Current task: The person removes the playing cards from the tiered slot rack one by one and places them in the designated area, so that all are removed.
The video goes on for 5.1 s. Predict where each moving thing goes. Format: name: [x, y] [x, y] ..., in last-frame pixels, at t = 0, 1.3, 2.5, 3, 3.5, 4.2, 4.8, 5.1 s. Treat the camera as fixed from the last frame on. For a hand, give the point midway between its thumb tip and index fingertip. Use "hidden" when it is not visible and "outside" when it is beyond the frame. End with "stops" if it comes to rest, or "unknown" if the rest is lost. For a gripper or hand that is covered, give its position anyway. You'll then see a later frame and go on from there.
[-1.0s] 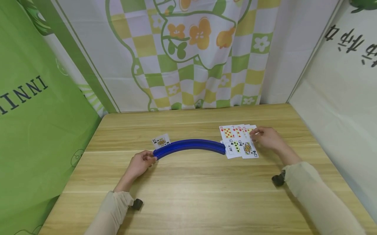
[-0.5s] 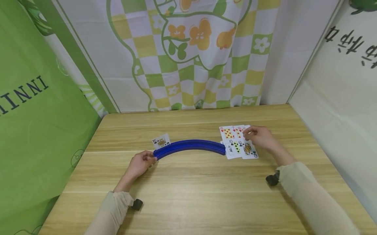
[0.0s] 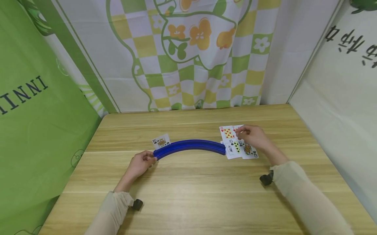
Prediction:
right hand: [239, 134] [220, 132] [200, 133] [195, 133] [187, 134] [180, 135] [175, 135] [172, 136]

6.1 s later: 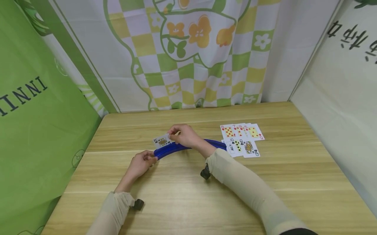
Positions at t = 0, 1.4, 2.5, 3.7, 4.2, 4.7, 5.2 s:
king of spades playing card: [163, 142] [177, 139] [192, 138] [208, 135] [215, 134] [222, 134] [232, 135]
right hand: [171, 136] [183, 131] [199, 129] [214, 127] [222, 126] [229, 126] [240, 126]

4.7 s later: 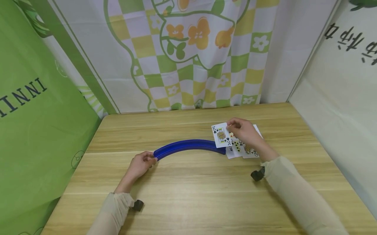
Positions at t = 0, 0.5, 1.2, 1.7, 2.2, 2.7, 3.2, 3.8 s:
king of spades playing card: [221, 135] [231, 135] [245, 137] [252, 138] [257, 143] [259, 148] stops
right hand: [229, 126] [239, 126] [253, 128] [260, 130] [263, 134] [268, 139] [268, 140] unknown

